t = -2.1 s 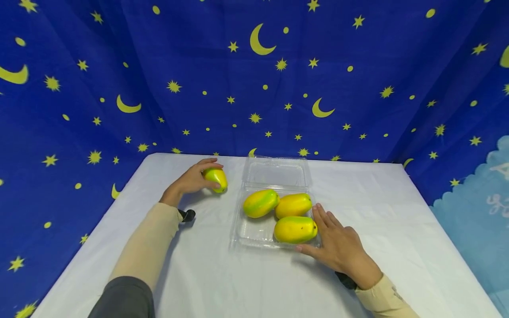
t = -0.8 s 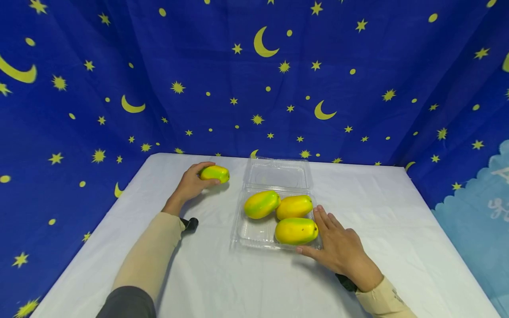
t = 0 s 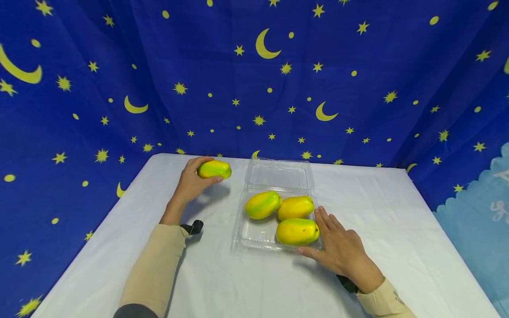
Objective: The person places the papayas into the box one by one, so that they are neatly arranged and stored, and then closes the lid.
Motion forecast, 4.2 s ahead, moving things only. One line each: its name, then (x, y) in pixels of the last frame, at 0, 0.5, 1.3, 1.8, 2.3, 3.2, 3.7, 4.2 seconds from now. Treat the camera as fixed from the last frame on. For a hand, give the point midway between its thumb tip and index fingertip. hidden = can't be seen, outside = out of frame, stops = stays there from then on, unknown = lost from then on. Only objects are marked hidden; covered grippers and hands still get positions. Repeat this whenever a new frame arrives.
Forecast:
yellow-green papaya: (215, 170) (213, 171) (228, 179) (239, 186) (252, 195) (263, 215) (265, 221) (265, 222)
left hand: (215, 168) (214, 168) (229, 178) (242, 186) (253, 196) (267, 216) (268, 223) (268, 224)

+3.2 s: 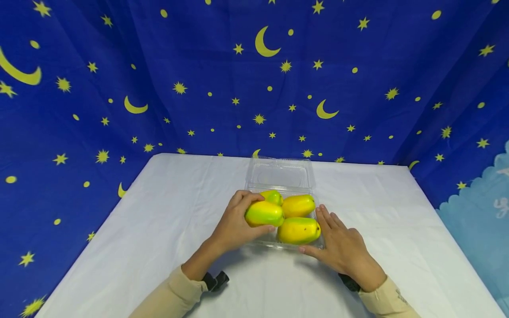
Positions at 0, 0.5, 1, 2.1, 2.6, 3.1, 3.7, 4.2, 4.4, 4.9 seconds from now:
yellow-green papaya: (264, 214) (266, 220) (266, 222) (265, 223) stops
left hand: (268, 215) (269, 222) (269, 223) (268, 222) (268, 222) (268, 218) (267, 200) (249, 174) (247, 172) (245, 174)
right hand: (307, 227) (308, 228) (307, 228) (308, 227) (307, 228) (312, 220) (320, 197) (320, 183) (320, 183) (318, 187)

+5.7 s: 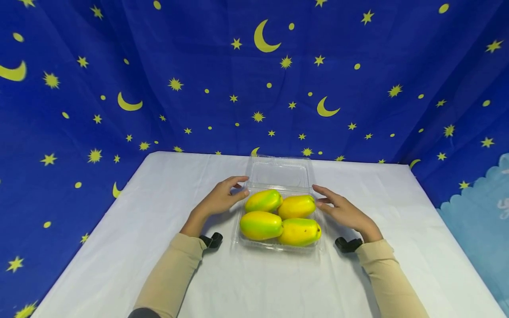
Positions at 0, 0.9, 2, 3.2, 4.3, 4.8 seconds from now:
clear plastic box's hinged lid: (279, 173) (281, 163) (283, 158) (283, 165) (284, 176) (282, 187)
left hand: (247, 185) (247, 183) (246, 173) (238, 162) (237, 180) (235, 194)
right hand: (313, 194) (314, 188) (317, 178) (329, 170) (328, 185) (327, 203)

